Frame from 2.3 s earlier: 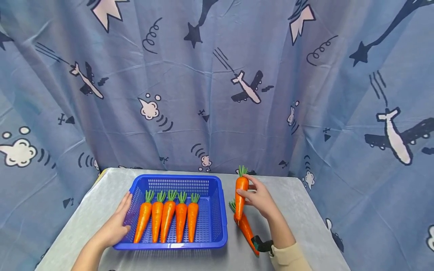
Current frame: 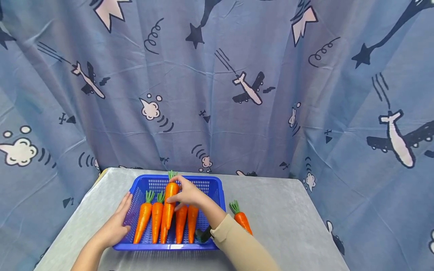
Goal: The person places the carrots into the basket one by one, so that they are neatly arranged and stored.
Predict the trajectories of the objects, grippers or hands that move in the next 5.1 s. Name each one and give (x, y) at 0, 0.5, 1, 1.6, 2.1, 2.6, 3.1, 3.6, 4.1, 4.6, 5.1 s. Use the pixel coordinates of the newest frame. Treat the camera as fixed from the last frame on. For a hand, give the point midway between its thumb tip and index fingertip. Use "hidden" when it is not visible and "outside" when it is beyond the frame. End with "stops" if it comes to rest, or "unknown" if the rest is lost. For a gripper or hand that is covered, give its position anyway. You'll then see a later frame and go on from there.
orange carrot with green top: (170, 202) (164, 208) (159, 213) stops
orange carrot with green top: (245, 225) (245, 225) (245, 225) (245, 225) (245, 225) (245, 225) (245, 225) (245, 225) (250, 234) (246, 226) (247, 211)
right hand: (176, 191) (169, 200) (167, 202) (176, 192) (192, 186) (213, 184) (234, 190) (242, 206) (245, 219) (244, 210) (245, 195)

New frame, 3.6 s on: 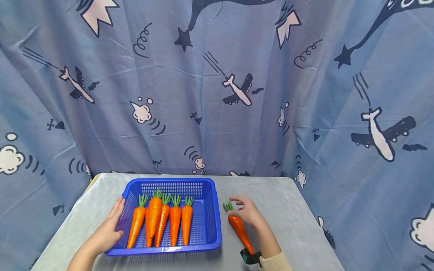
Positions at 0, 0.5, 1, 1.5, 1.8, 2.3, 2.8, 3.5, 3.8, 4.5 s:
orange carrot with green top: (240, 230) (238, 230) (233, 222) (232, 207) (225, 198) (210, 194) (196, 193) (171, 203) (166, 209) (166, 216)
right hand: (235, 205) (239, 218) (237, 210) (238, 195) (230, 186) (216, 182) (204, 182) (181, 192) (176, 197) (174, 204)

